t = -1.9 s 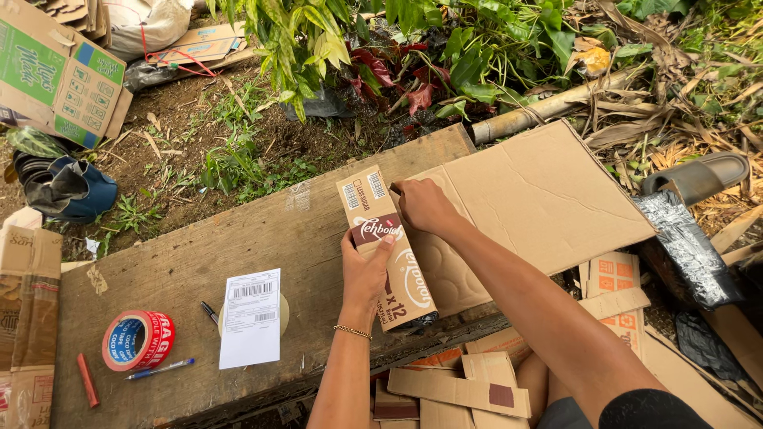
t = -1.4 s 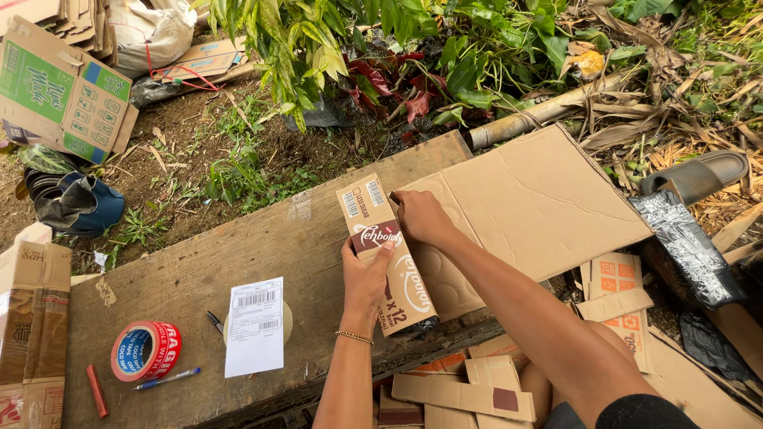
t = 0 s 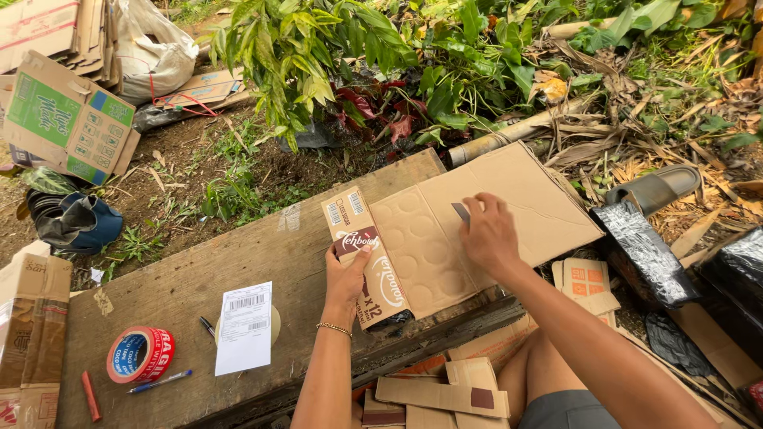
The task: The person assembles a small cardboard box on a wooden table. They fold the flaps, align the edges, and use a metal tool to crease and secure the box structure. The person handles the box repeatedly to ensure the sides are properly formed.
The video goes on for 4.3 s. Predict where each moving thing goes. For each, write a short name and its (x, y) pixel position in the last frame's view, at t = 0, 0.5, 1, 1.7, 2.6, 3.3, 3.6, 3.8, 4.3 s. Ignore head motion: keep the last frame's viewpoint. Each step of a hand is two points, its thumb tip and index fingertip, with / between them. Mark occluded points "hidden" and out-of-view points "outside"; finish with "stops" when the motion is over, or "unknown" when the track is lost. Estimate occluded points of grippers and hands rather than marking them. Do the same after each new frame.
brown printed cardboard sheet, partly folded into a box: (444, 238) (449, 237) (449, 241) (451, 240) (450, 235) (450, 224) (454, 220) (452, 221) (454, 229)
left hand: (367, 246)/(342, 241) (363, 246)/(356, 237) (361, 245)/(352, 229) (365, 246)/(346, 227) (351, 242)/(359, 239) (400, 228)/(392, 226) (403, 228)/(369, 225) (404, 227)/(371, 224) (394, 235)/(376, 223)
right hand: (465, 223)/(467, 200) (407, 249)/(377, 242) (388, 271)/(383, 239) (395, 240)/(378, 240) (394, 232)/(385, 233) (430, 230)/(442, 229) (432, 233)/(444, 233) (433, 227)/(438, 230) (426, 240)/(422, 211)

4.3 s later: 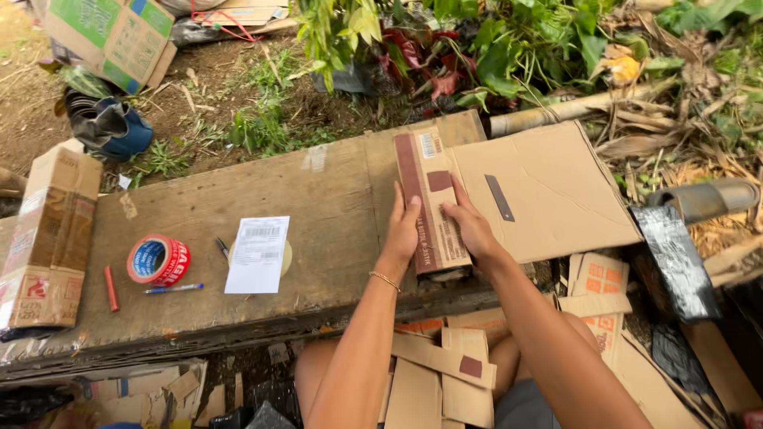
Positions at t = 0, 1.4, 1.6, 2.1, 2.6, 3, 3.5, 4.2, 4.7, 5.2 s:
brown printed cardboard sheet, partly folded into a box: (479, 200) (441, 216) (443, 215) (450, 203) stops
flat dark metal cutter blade: (500, 198) (500, 198) (500, 198) (500, 198) (500, 198) (500, 198) (500, 198) (500, 198) (500, 198) (467, 195)
left hand: (417, 194)/(400, 180) (366, 236)/(357, 209) (384, 234)/(366, 202) (372, 218)/(370, 195) (399, 226)/(405, 189) (414, 218)/(410, 193) (423, 214)/(412, 181) stops
right hand: (448, 206)/(450, 176) (432, 213)/(408, 199) (431, 213)/(410, 195) (458, 200)/(418, 191) (425, 220)/(420, 190) (437, 206)/(420, 189) (440, 206)/(425, 197) (433, 212)/(425, 198) (434, 212)/(426, 198) (469, 192)/(482, 184)

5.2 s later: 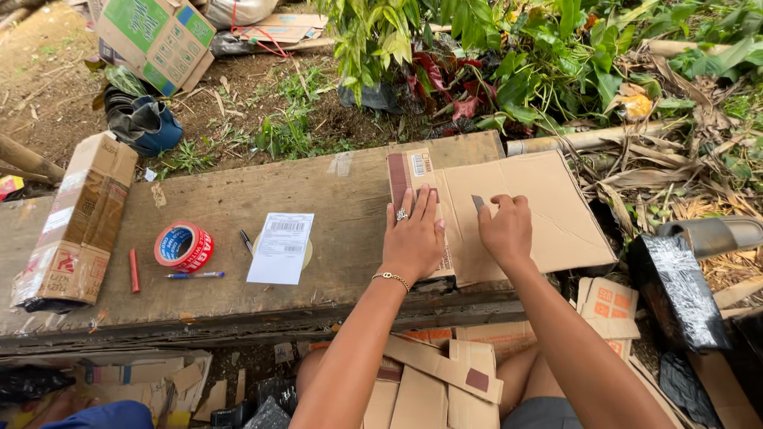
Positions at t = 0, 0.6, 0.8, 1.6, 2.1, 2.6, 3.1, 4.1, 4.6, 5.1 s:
flat dark metal cutter blade: (482, 210) (484, 213) (485, 214) (498, 206) (498, 214) (479, 211) (460, 190) hidden hidden hidden
right hand: (484, 209)/(496, 202) (486, 218)/(493, 215) (490, 217)/(494, 216) (492, 211)/(498, 210) (503, 213)/(509, 217) (494, 221)/(502, 214) (456, 203)/(460, 195) (433, 190)/(436, 185) (433, 186)/(433, 179) (435, 193)/(433, 179)

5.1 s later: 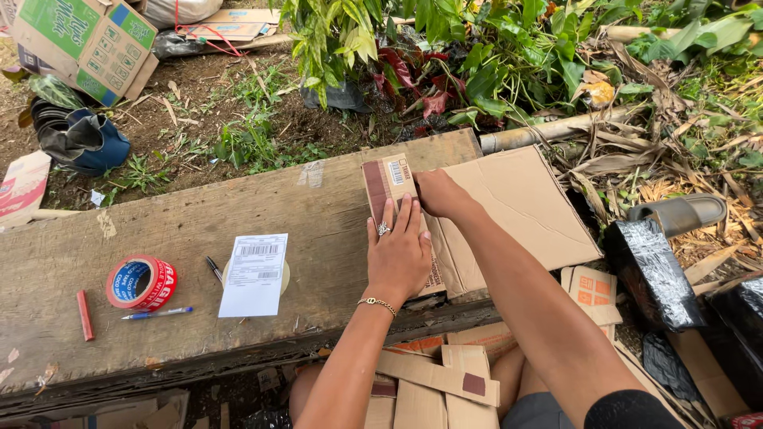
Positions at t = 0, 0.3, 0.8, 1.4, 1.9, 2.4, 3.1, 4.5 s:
flat dark metal cutter blade: hidden hidden hidden (452, 297) (457, 309) (475, 298) (418, 181) hidden
right hand: (412, 197)/(408, 183) (418, 200)/(414, 190) (433, 251)/(425, 232) (458, 308)/(450, 283) (478, 348)/(461, 303) (469, 316)/(467, 287) (412, 199)/(412, 176) (443, 245)/(434, 233)

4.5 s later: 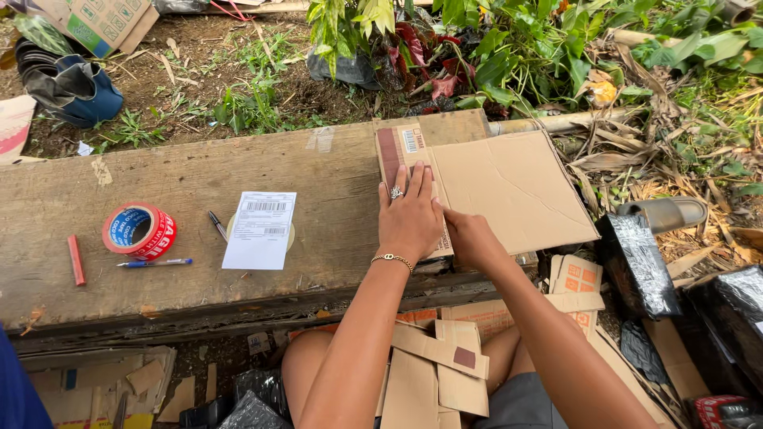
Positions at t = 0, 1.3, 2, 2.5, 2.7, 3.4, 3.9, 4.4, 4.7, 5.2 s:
brown printed cardboard sheet, partly folded into a box: (463, 194) (464, 194) (462, 194) (462, 192) (462, 193) (460, 196) (451, 200) (438, 204) stops
flat dark metal cutter blade: hidden hidden (514, 202) (496, 214) stops
left hand: (435, 200)/(425, 169) (433, 200)/(424, 169) (432, 199)/(422, 168) (432, 200)/(423, 169) (425, 204)/(418, 170) (380, 202)/(383, 180) (392, 212)/(372, 184) (377, 219)/(360, 187) (380, 216)/(362, 184) (386, 210)/(365, 184)
right hand: (445, 221)/(437, 209) (481, 288)/(474, 265) (496, 206)/(508, 185) (437, 177)/(424, 166) (435, 185)/(431, 171) (441, 191)/(429, 173) (426, 196)/(418, 178) (411, 199)/(407, 187) (412, 198)/(408, 207) (417, 183)/(414, 209)

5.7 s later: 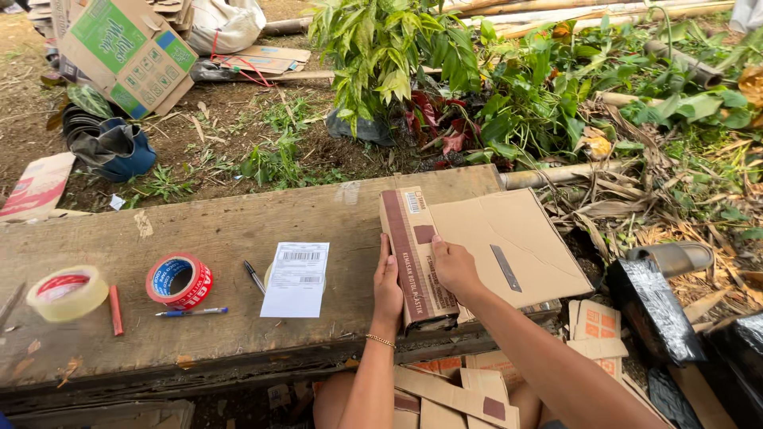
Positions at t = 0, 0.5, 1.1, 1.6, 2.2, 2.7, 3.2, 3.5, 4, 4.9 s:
brown printed cardboard sheet, partly folded into a box: (459, 254) (455, 250) (456, 249) (458, 249) (473, 247) stops
left hand: (391, 257)/(385, 236) (389, 255)/(385, 239) (414, 248)/(403, 235) (441, 243)/(416, 225) (464, 245)/(419, 220) (461, 248)/(411, 223) stops
right hand: (436, 237)/(433, 262) (437, 236)/(423, 257) (453, 237)/(435, 254) (463, 241)/(467, 248) (469, 246)/(478, 251) (470, 242)/(464, 220) (489, 242)/(464, 230) (484, 283)/(477, 272) (488, 321)/(486, 305) (489, 325)/(489, 313)

